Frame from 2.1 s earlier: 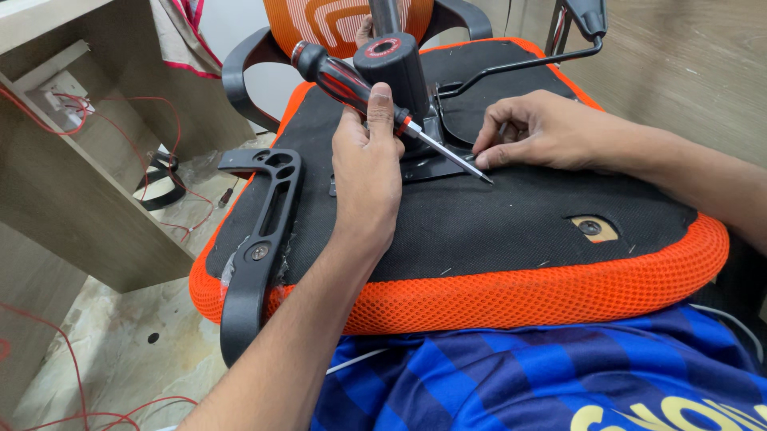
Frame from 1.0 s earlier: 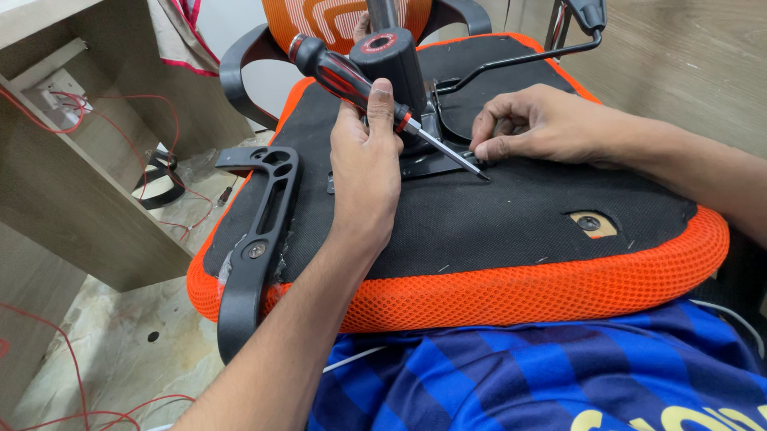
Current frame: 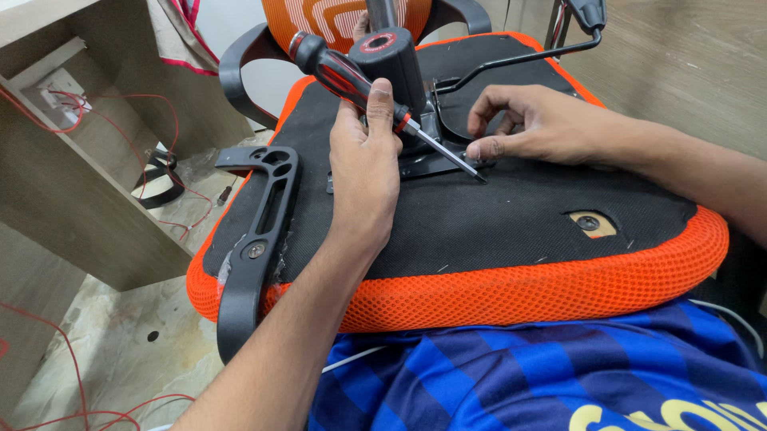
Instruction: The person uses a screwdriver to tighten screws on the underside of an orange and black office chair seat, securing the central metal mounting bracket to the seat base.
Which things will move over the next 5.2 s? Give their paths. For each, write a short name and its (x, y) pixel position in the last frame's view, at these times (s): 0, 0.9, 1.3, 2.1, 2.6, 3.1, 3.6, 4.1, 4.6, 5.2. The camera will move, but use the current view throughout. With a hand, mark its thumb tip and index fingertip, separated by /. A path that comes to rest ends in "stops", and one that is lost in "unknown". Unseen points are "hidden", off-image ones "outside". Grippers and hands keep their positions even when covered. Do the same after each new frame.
red and black screwdriver: (383, 107) (384, 106) (395, 102) (488, 23) (485, 32) (482, 34) (484, 37) (490, 34) (502, 30) (491, 27)
left hand: (380, 82)/(397, 111) (382, 82)/(396, 112) (397, 79)/(410, 109) (450, 59)/(462, 85) (450, 65)/(461, 88) (446, 69)/(461, 94) (486, 81)/(472, 103) (485, 110)/(482, 101) (496, 109)/(485, 107) (492, 109)/(483, 110)
right hand: (473, 154)/(472, 137) (475, 156)/(462, 145) (482, 123)/(470, 124) (481, 45)/(472, 38) (476, 67)/(469, 63) (474, 72)/(464, 59) (473, 76)/(468, 53) (468, 73)/(465, 46) (476, 40)/(482, 8) (474, 41)/(474, 3)

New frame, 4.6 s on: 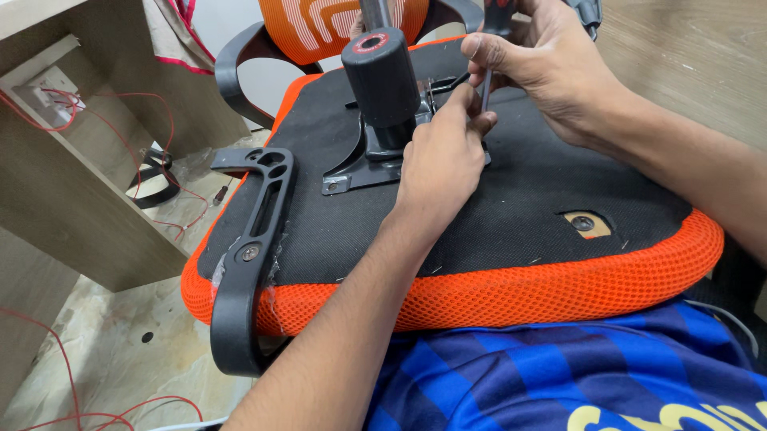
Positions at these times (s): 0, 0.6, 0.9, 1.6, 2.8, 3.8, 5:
red and black screwdriver: (495, 34) (485, 31) (482, 39) (479, 29) (487, 30) stops
left hand: (490, 113)/(480, 110) (486, 113)/(478, 113) (486, 117)/(490, 125) (486, 117)/(477, 120) (492, 121)/(470, 129) (487, 123)/(472, 125) (479, 115)/(474, 122)
right hand: (469, 44)/(476, 12) (467, 46)/(468, 8) (493, 32)/(463, 23) (474, 45)/(469, 22) (470, 44)/(481, 15) (472, 47)/(471, 29) (466, 45)/(457, 30)

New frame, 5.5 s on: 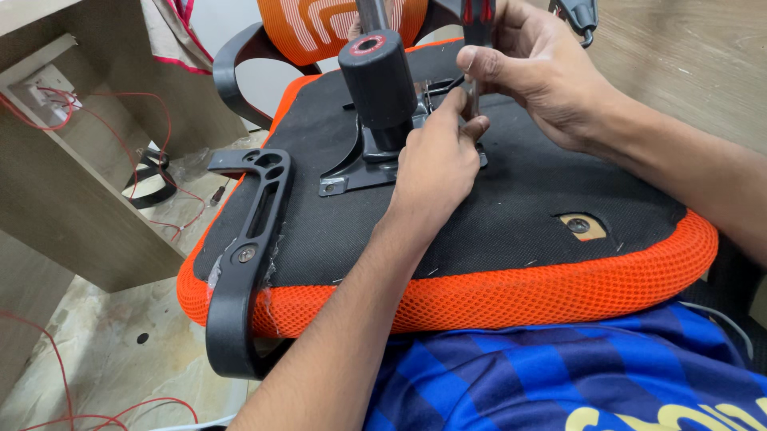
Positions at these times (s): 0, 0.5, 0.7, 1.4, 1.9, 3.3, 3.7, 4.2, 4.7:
red and black screwdriver: (477, 38) (477, 39) (474, 46) (482, 42) (477, 42) (468, 46) (471, 51) stops
left hand: (479, 119)/(476, 109) (478, 116)/(473, 109) (474, 120)/(479, 122) (477, 112)/(480, 118) (480, 115)/(476, 129) (475, 100)/(480, 117) (477, 102)/(481, 120) (474, 98)/(481, 111) (479, 103)/(480, 120)
right hand: (466, 61)/(458, 29) (469, 55)/(459, 26) (481, 47)/(458, 37) (466, 54)/(461, 37) (461, 61)/(464, 42) (472, 52)/(456, 34) (505, 38)/(459, 39) (494, 47)/(457, 38) (476, 50)/(445, 38)

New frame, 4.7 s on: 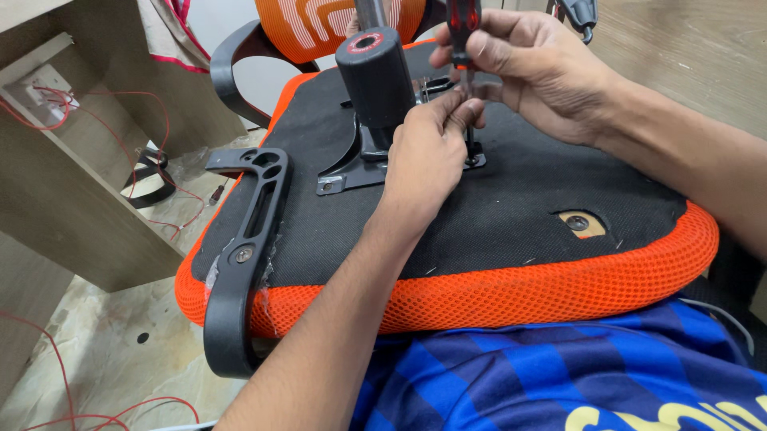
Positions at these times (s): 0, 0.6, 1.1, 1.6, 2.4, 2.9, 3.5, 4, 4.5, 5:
red and black screwdriver: (463, 48) (469, 46) (474, 43) (472, 44) (475, 43) (518, 40) (449, 138) (441, 137) (446, 116) (468, 108)
left hand: (476, 98)/(478, 116) (477, 97)/(479, 124) (477, 99)/(479, 121) (477, 98)/(480, 111) (480, 100)/(486, 111) (397, 62)/(417, 94) (210, 167)/(222, 186) (230, 237)/(248, 245) (236, 238)/(268, 231) (240, 230)/(240, 244)
right hand: (472, 45)/(440, 33) (485, 29)/(447, 29) (467, 38)/(456, 35) (488, 32)/(464, 32) (474, 31)/(461, 38) (481, 37)/(488, 46) (433, 171)/(420, 145) (425, 172)/(414, 149) (436, 142)/(419, 131) (444, 139)/(432, 131)

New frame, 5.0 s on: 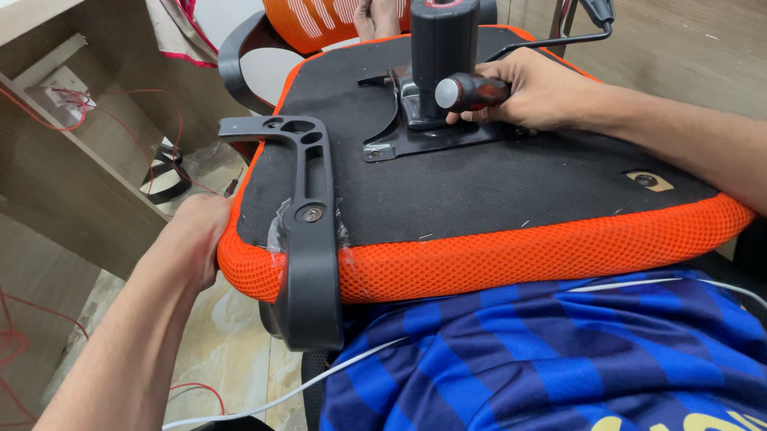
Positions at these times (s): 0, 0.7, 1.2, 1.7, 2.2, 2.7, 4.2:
red and black screwdriver: (491, 91) (495, 98) (493, 102) (492, 101) (487, 100) (435, 71) (398, 100)
left hand: (250, 210)/(249, 224) (363, 43)/(363, 91) (402, 115)/(388, 144) (391, 120)/(372, 125) (395, 117)/(382, 122) (377, 115)/(386, 109) (353, 142)/(348, 135)
right hand: (465, 122)/(453, 114) (478, 124)/(454, 111) (475, 127)/(458, 118) (471, 128)/(449, 111) (479, 126)/(464, 110) (427, 88)/(409, 70) (395, 124)/(384, 106)

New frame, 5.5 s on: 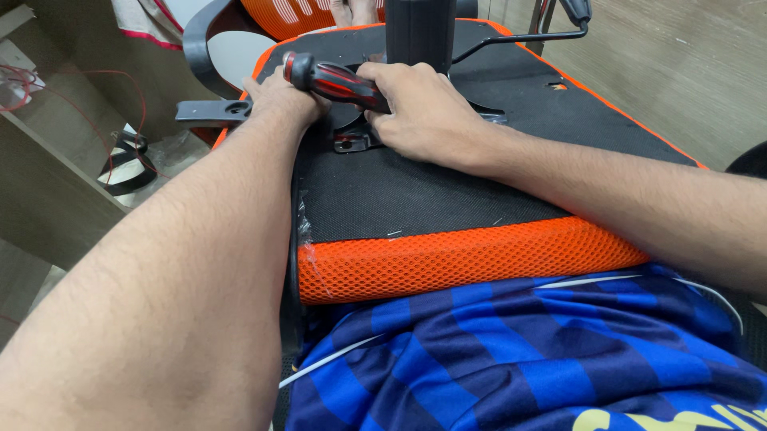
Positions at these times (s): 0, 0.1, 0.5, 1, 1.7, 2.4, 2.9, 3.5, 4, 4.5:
red and black screwdriver: (372, 96) (371, 96) (376, 74) (377, 81) (375, 101) (360, 104) (359, 108) (355, 112) (364, 114) (362, 117)
small dark screw: hidden hidden hidden (349, 118) (341, 137) (337, 139) (327, 143) (332, 143) (337, 143) hidden
left hand: (319, 100)/(316, 95) (318, 98)/(317, 94) (339, 86)/(317, 70) (357, 96)/(365, 108) (326, 146)/(319, 134) (328, 149)/(301, 133) (325, 151)/(312, 132) (328, 150)/(319, 133) (321, 141)/(314, 122) (305, 129)/(311, 116)
right hand: (372, 116)/(360, 85) (372, 117)/(363, 90) (368, 93)/(360, 61) (362, 114)/(346, 85) (364, 135)/(362, 118) (348, 142)/(336, 115) (340, 147)/(346, 128) (328, 154)/(350, 119) (344, 149)/(348, 126) (329, 149)/(353, 113)

